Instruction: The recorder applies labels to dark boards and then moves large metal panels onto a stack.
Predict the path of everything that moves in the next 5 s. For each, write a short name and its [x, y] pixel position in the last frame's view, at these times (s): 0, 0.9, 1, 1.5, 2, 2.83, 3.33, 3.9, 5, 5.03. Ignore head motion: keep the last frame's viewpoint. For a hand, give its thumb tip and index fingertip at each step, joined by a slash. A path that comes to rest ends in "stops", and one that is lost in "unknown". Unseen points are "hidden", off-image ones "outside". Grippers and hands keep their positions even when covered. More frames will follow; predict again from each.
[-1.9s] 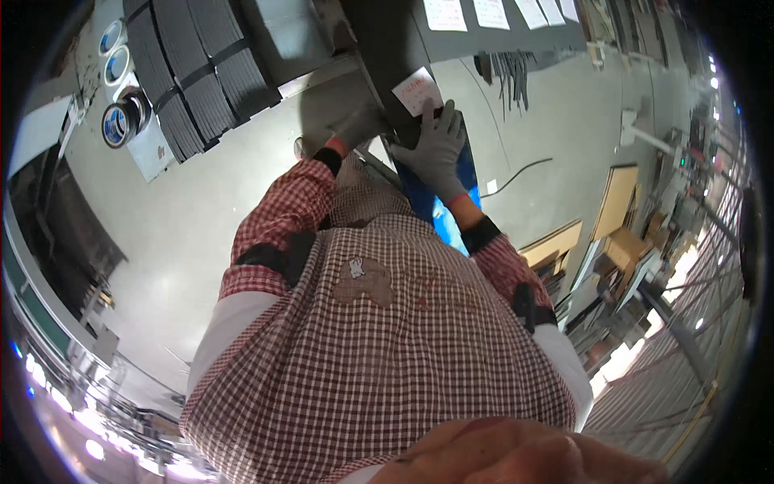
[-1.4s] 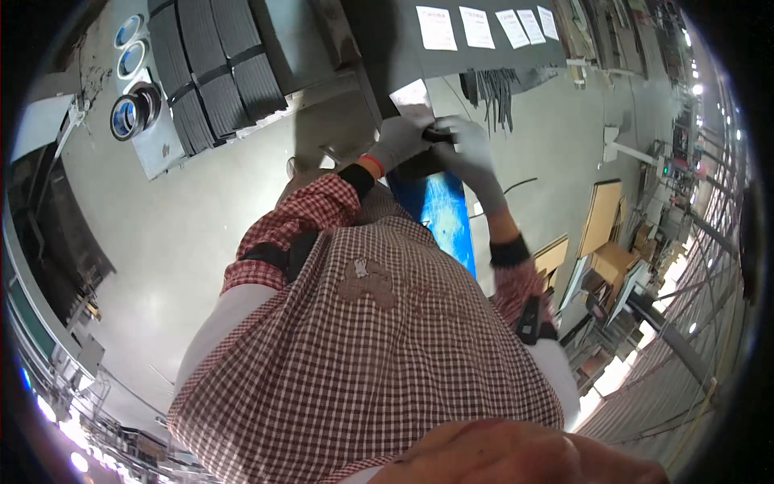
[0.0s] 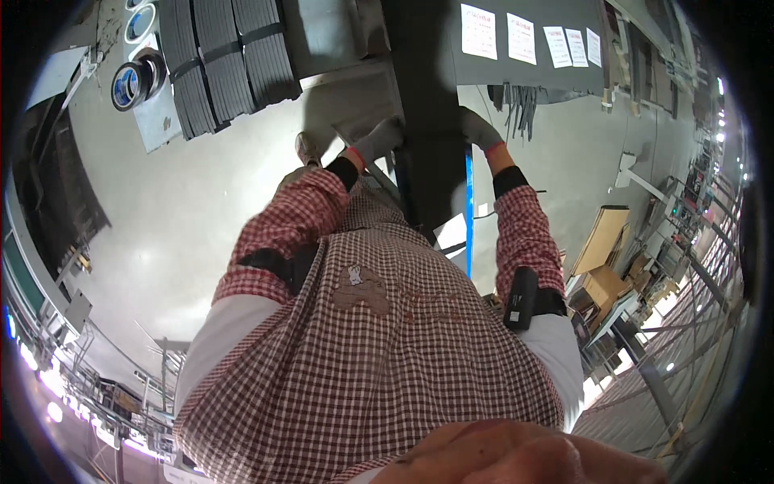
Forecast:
bundle of long dark boards: [426, 97] [420, 92] [420, 91] [421, 104] [426, 105] [413, 93] [420, 108] [421, 106] [436, 180] [435, 178]
roll of black tape: [466, 122] [446, 142] [462, 126] [462, 136] [427, 171] [380, 131] [453, 140] [478, 99] [468, 126] [468, 125]
left hand: [395, 135]/[400, 131] [448, 146]/[447, 127] [446, 146]/[451, 120] [417, 130]/[389, 108] [412, 177]/[393, 124] [376, 136]/[384, 130] [449, 142]/[444, 127] [449, 140]/[453, 121] [431, 152]/[406, 155] [431, 154]/[406, 156]
right hand: [460, 127]/[455, 120] [450, 147]/[450, 126] [457, 131]/[458, 120] [463, 134]/[466, 135] [441, 189]/[416, 161] [398, 150]/[440, 110] [455, 152]/[458, 129] [471, 108]/[471, 104] [468, 134]/[468, 130] [467, 134]/[466, 130]

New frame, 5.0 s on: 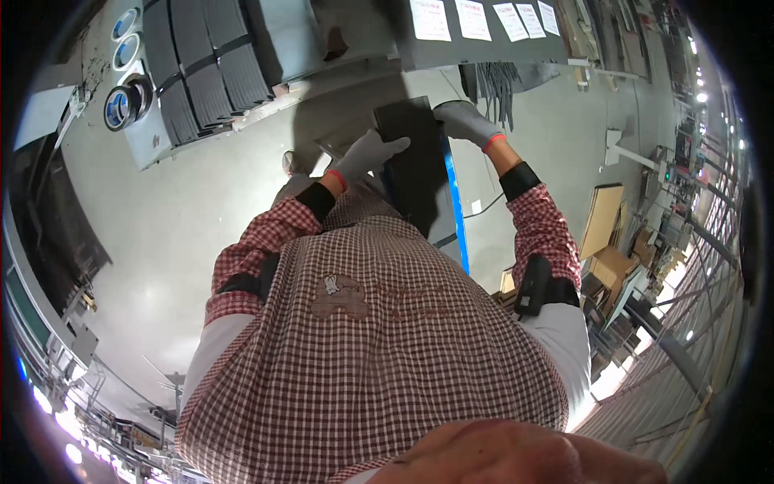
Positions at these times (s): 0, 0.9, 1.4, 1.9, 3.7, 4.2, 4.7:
bundle of long dark boards: [417, 167] [410, 161] [404, 174] [408, 164] [402, 159] [367, 95] [340, 24]
roll of black tape: [444, 114] [429, 134] [388, 131] [359, 131] [481, 170] [472, 194] [461, 220]
left hand: [409, 142]/[387, 150] [370, 159]/[362, 123] [360, 138]/[360, 134] [362, 143]/[364, 136] [367, 37]/[361, 29] [302, 5]/[312, 7] [340, 155]/[350, 147]
right hand: [444, 123]/[443, 119] [439, 143]/[427, 131] [422, 120]/[418, 119] [385, 147]/[426, 107] [487, 166]/[483, 156] [424, 216]/[426, 187] [415, 219]/[449, 195]

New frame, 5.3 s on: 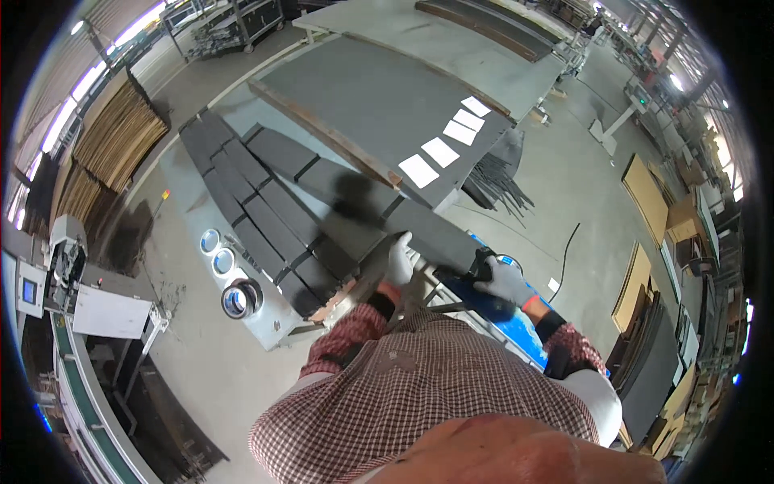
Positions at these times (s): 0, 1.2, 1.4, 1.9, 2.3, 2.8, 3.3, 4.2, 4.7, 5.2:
bundle of long dark boards: [369, 203] [294, 191] stops
bundle of long dark boards: [360, 125] [360, 125] [360, 125] [360, 125] [360, 125] [353, 128] [416, 171] [423, 198] [406, 180] [416, 182]
roll of black tape: [504, 270] [376, 226] [437, 225] [499, 230] [468, 204] [447, 212] [495, 232] [477, 206] [479, 212] [481, 218]
left hand: [405, 248]/[414, 242] [380, 318]/[381, 313] [410, 289]/[409, 285] [420, 201]/[415, 202] [419, 204]/[418, 203] [416, 207]/[415, 209] [486, 237]/[479, 245] [439, 258]/[431, 252] [440, 262]/[442, 253] [480, 227]/[472, 221]
right hand: [478, 286]/[490, 262] [363, 253]/[358, 231] [431, 229]/[428, 217] [496, 234]/[500, 228] [457, 188]/[458, 198] [439, 186]/[439, 193] [492, 235]/[493, 234] [479, 208]/[472, 207] [459, 246]/[459, 209] [484, 223]/[476, 211]

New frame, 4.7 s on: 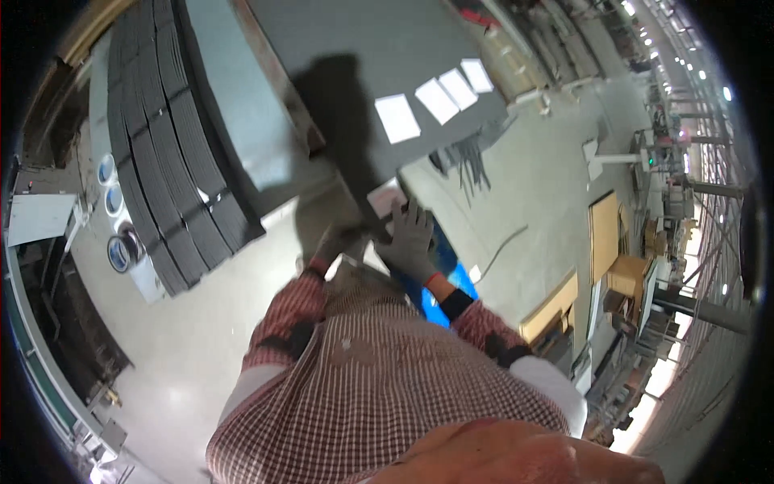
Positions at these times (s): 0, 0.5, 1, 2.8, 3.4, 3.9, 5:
bundle of long dark boards: [351, 133] [364, 138] [384, 154] [371, 190] [393, 205] [387, 195] hidden
roll of black tape: [422, 205] [418, 221] [468, 196] [424, 207] hidden hidden hidden
left hand: [357, 236]/[364, 226] [414, 225]/[409, 213] [427, 222]/[423, 207] [432, 216]/[418, 213] [424, 218]/[420, 198] [335, 347]/[330, 336] [373, 436]/[370, 434]
right hand: [379, 241]/[398, 199] [417, 235]/[415, 216] [456, 190]/[459, 189] [416, 235]/[424, 208] [454, 177]/[452, 171] [423, 266]/[434, 236] [222, 449]/[219, 446]

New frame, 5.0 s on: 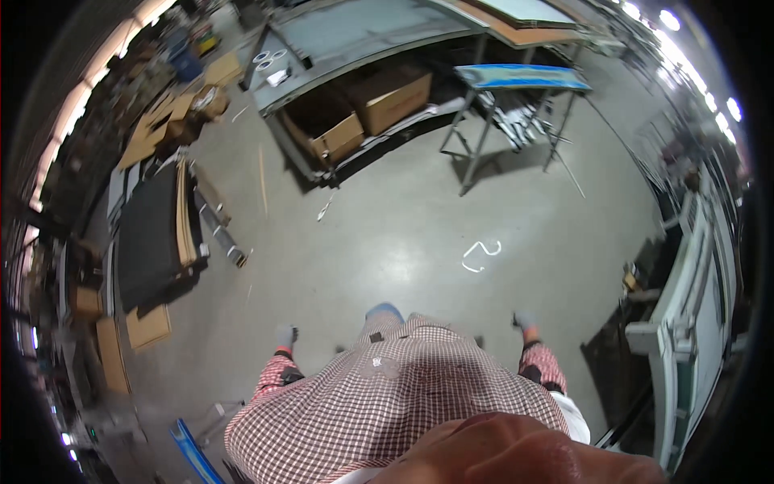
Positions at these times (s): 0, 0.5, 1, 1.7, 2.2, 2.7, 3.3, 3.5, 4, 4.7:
blue-topped metal trestle: [522, 79] [522, 79] [511, 84] [532, 75] [536, 37] stops
long square steel bar: [288, 44] [288, 44] [282, 43] [338, 33] [386, 12] [392, 20] stops
bundle of long grey and white strips: hidden hidden [438, 9] [438, 9] [443, 16] [445, 27] [442, 25] [437, 26] [441, 23] [462, 7]
left hand: [285, 331]/[289, 334] [290, 212]/[285, 212] [292, 74]/[285, 79] [361, 43]/[350, 44] [419, 24]/[406, 22] [456, 28]/[452, 38] [459, 32]/[449, 41] [457, 34]/[446, 41] [455, 24]/[456, 33] outside
right hand: [500, 318]/[503, 321] [442, 134]/[441, 140] [493, 119]/[491, 122] [518, 79]/[520, 84] [478, 35]/[478, 37] [473, 38]/[475, 42] [474, 37]/[474, 41] [471, 42]/[467, 47] [475, 35]/[476, 40] [508, 25]/[511, 23]

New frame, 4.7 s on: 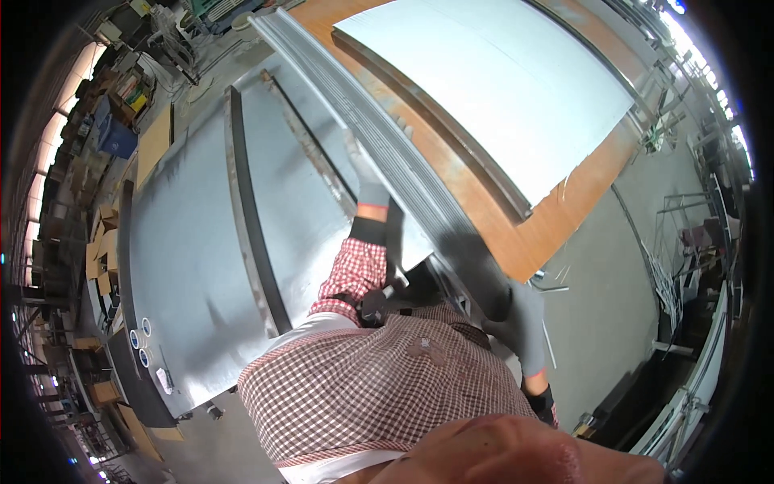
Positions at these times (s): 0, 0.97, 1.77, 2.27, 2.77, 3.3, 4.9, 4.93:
long square steel bar: [248, 218] [248, 218] [290, 193] [346, 205] [459, 299] [548, 251] [681, 206] [682, 205]
long square steel bar: [308, 143] [308, 143] [314, 170] [366, 205] [493, 290] [598, 233] [687, 163] [688, 161]
bundle of long grey and white strips: [389, 157] [475, 110] [485, 109] stops
left hand: [345, 131]/[384, 114] [435, 131]/[438, 129] [314, 219]/[310, 223] [340, 236]/[359, 241] [433, 264]/[451, 243] [591, 224]/[593, 202] [677, 204]/[676, 195] [680, 205]/[679, 196]
right hand: [484, 322]/[502, 290] [547, 207]/[562, 182] [343, 270]/[370, 231] [407, 310]/[417, 272] [563, 396]/[574, 368] [635, 326]/[625, 318] [605, 90]/[596, 79] [605, 88]/[596, 79]

